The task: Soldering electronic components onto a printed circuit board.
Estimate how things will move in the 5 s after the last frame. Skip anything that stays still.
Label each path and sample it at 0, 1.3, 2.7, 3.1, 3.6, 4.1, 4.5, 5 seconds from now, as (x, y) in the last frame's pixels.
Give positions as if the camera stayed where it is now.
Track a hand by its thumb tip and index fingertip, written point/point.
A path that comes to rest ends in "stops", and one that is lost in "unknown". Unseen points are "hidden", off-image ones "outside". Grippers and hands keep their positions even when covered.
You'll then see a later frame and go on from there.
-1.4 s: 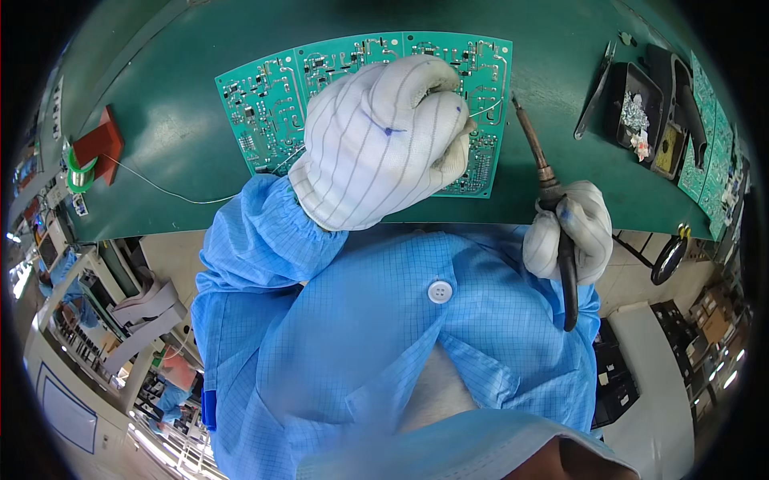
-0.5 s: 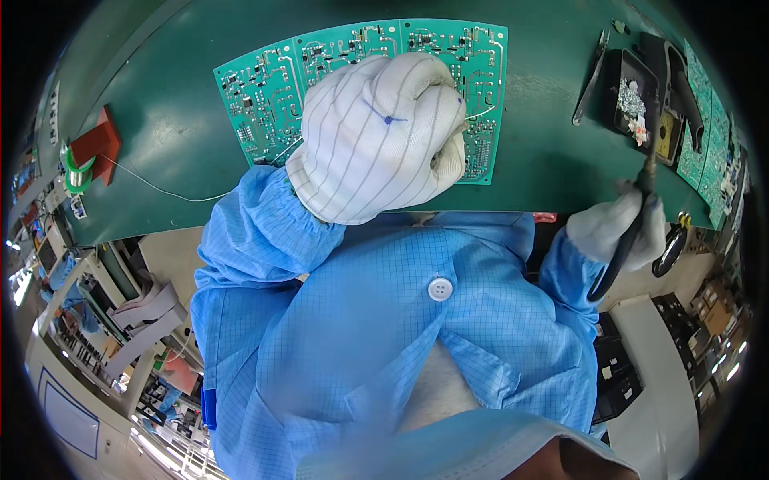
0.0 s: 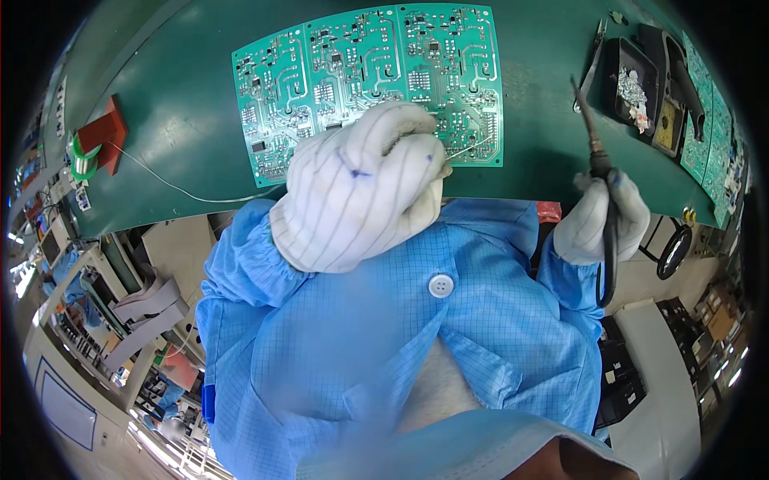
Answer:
black-handled soldering iron: (600, 164) (529, 210) (556, 199) (537, 208) (532, 202) (548, 206) (532, 214) (530, 204)
green circuit board panel: (364, 88) (366, 99) stops
thin silver solder wire: (449, 157) (453, 152) (417, 181) (420, 181) (422, 179) (415, 179) (421, 181) (424, 177)
left hand: (414, 160)/(424, 152) (424, 154)/(430, 150) (398, 182)/(403, 183) (398, 182)/(401, 182) (405, 183)/(405, 180) (397, 182)/(400, 179) (404, 178)/(405, 180) (408, 177)/(404, 180)
right hand: (593, 179)/(618, 174) (516, 224)/(535, 218) (547, 231)/(566, 210) (535, 243)/(547, 221) (526, 239)/(534, 214) (546, 238)/(556, 216) (525, 248)/(534, 226) (525, 248)/(531, 218)

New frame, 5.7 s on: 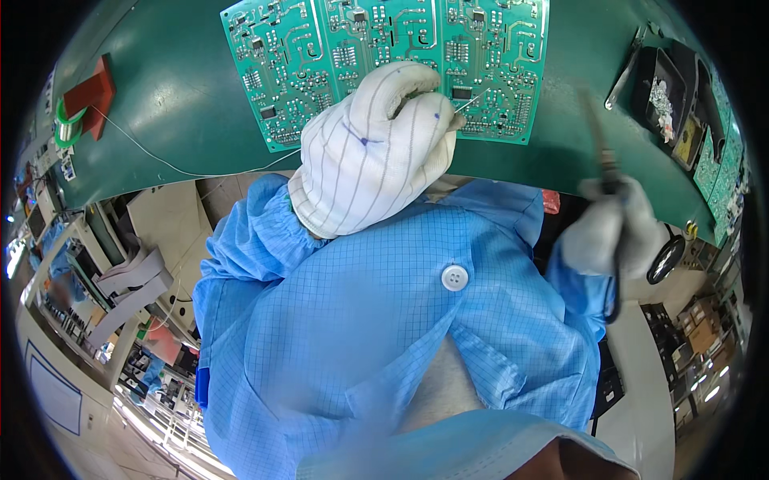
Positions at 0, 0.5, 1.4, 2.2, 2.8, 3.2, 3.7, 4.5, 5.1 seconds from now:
black-handled soldering iron: (612, 182) (532, 178) (665, 167) (573, 140) (552, 126) (554, 126) (554, 124) (652, 158) (553, 188)
green circuit board panel: (389, 65) (389, 65) (417, 62) (449, 62) stops
thin silver solder wire: (458, 110) (465, 101) (478, 138) (461, 59) (467, 61) (467, 70) (469, 78) (456, 118) (456, 131)
left hand: (434, 118)/(438, 110) (438, 108)/(447, 98) (435, 133)/(460, 124) (437, 62)/(445, 49) (452, 75)/(451, 55) (436, 72)/(447, 62) (435, 81)/(441, 71) (428, 115)/(429, 111) (432, 130)/(435, 127)
right hand: (605, 189)/(625, 181) (518, 196)/(533, 187) (656, 173)/(677, 177) (545, 157)/(592, 146) (525, 149)/(561, 130) (530, 150)/(564, 131) (531, 147)/(568, 132) (645, 173)/(661, 172) (536, 203)/(569, 201)

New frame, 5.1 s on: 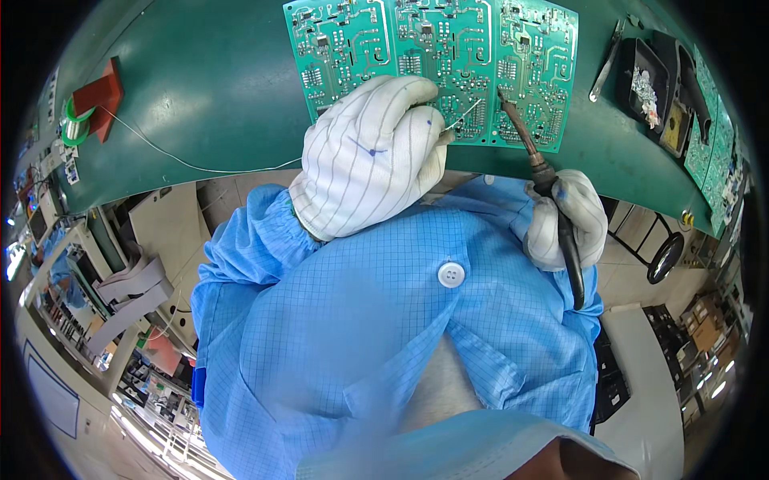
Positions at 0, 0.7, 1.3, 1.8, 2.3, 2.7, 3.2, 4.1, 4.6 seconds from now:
black-handled soldering iron: (544, 179) (546, 161) (556, 153) (631, 164) (575, 179) (552, 178) (552, 169) (573, 161) (557, 185)
thin silver solder wire: (448, 128) (452, 112) (451, 124) (449, 131) (445, 147) (434, 156) (434, 153) (433, 157) (435, 164)
left hand: (426, 129)/(428, 124) (432, 115)/(436, 105) (429, 125)/(430, 116) (428, 132)/(430, 128) (423, 143)/(425, 141) (417, 158)/(416, 151) (414, 150)/(415, 147) (411, 159)/(413, 152) (414, 163)/(413, 159)
right hand: (529, 196)/(560, 189) (533, 182)/(560, 168) (553, 174)/(572, 160) (631, 172)/(649, 169) (564, 195)/(590, 188) (543, 203)/(566, 189) (559, 208)/(565, 182) (579, 199)/(581, 173) (566, 225)/(576, 200)

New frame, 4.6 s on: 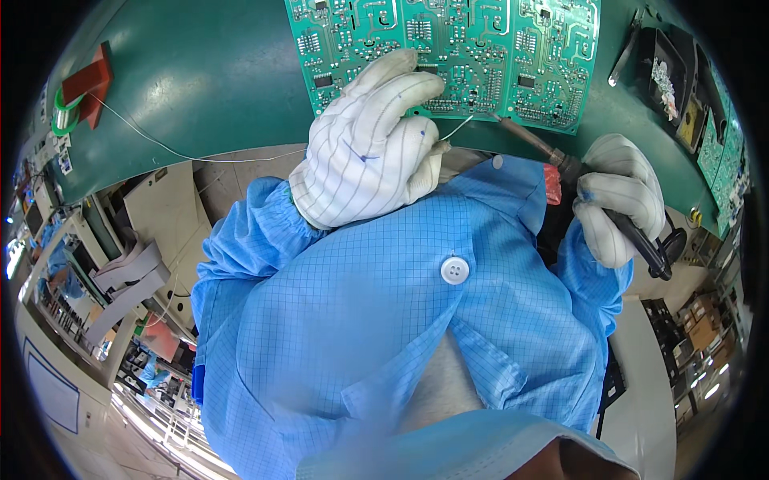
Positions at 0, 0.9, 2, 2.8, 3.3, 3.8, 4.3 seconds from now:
black-handled soldering iron: (573, 169) (568, 135) (535, 146) (512, 156) (665, 140) (556, 93) (558, 95)
thin silver solder wire: (442, 140) (416, 139) (428, 102) (423, 98) (423, 101) (422, 104) (356, 72)
left hand: (420, 139)/(419, 134) (387, 134)/(389, 136) (396, 109)/(406, 94) (397, 106)/(400, 93) (407, 109)/(400, 93) (402, 108)/(396, 97) (339, 80)/(333, 76)
right hand: (581, 213)/(594, 187) (560, 160)/(579, 149) (522, 167)/(551, 154) (502, 178)/(513, 162) (660, 149)/(674, 150) (545, 118)/(578, 94) (557, 126)/(582, 98)

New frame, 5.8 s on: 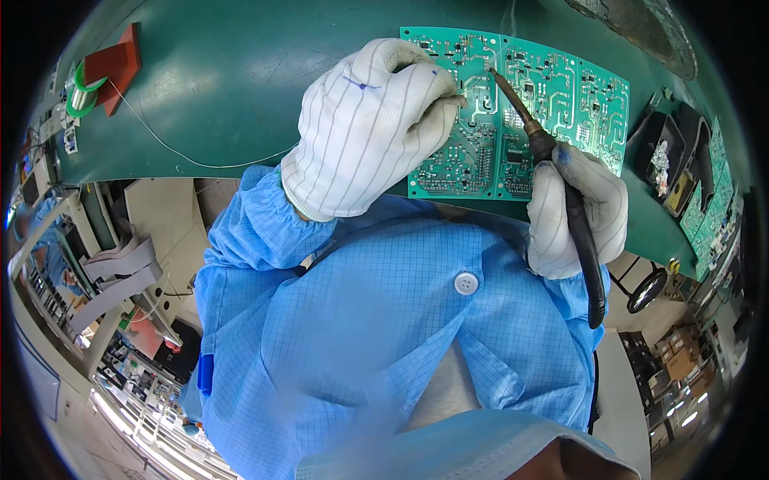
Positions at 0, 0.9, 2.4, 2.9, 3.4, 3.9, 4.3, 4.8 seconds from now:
black-handled soldering iron: (543, 145) (566, 149) (537, 151) (546, 146) (613, 164) (662, 218) (590, 202) (528, 239)
thin silver solder wire: (460, 91) (455, 95) (467, 82) (461, 82) (460, 87) (434, 160) (438, 169) (459, 180)
left hand: (447, 104)/(440, 90) (437, 104)/(435, 94) (444, 92)/(442, 75) (456, 93)/(443, 76) (441, 101)/(433, 81) (416, 157)/(418, 153) (414, 172)/(419, 168) (432, 181)/(438, 174)
right hand: (533, 160)/(556, 153) (558, 165)/(581, 162) (523, 165)/(549, 158) (552, 151)/(548, 158) (606, 180)/(630, 169) (655, 220)/(662, 219) (583, 219)/(609, 214) (516, 246)/(536, 251)

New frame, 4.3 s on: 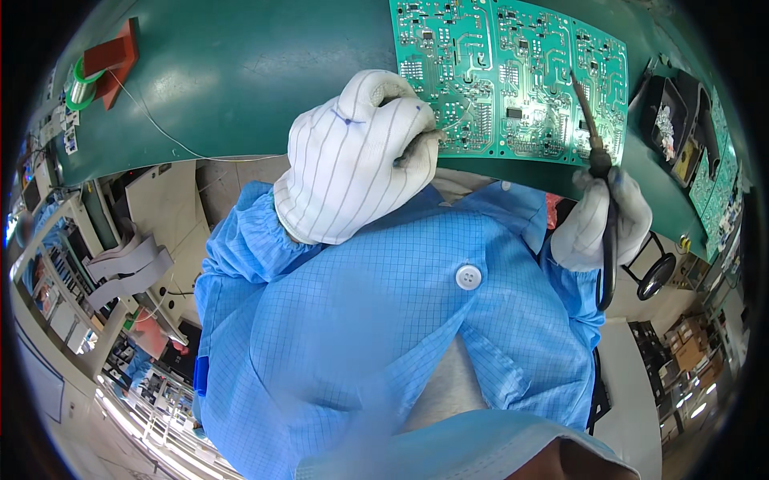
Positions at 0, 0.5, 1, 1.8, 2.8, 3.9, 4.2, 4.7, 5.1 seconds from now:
black-handled soldering iron: (600, 164) (539, 203) (537, 200) (548, 198) (644, 172) (568, 152) (569, 154) (580, 164) (563, 163)
thin silver solder wire: (440, 131) (463, 144) (464, 141) (455, 151) (435, 167) (443, 149) (444, 151) (427, 164) (430, 162)
left hand: (415, 137)/(419, 129) (434, 147)/(440, 136) (438, 145)/(442, 133) (428, 147)/(431, 143) (418, 171)/(412, 166) (429, 156)/(423, 145) (433, 157)/(424, 147) (405, 165)/(407, 160) (408, 165)/(409, 159)
right hand: (594, 183)/(620, 176) (527, 214)/(549, 213) (524, 214)/(548, 208) (548, 213)/(569, 209) (646, 186)/(656, 174) (581, 191)/(575, 152) (583, 194)/(577, 153) (592, 214)/(596, 177) (575, 211)/(579, 179)

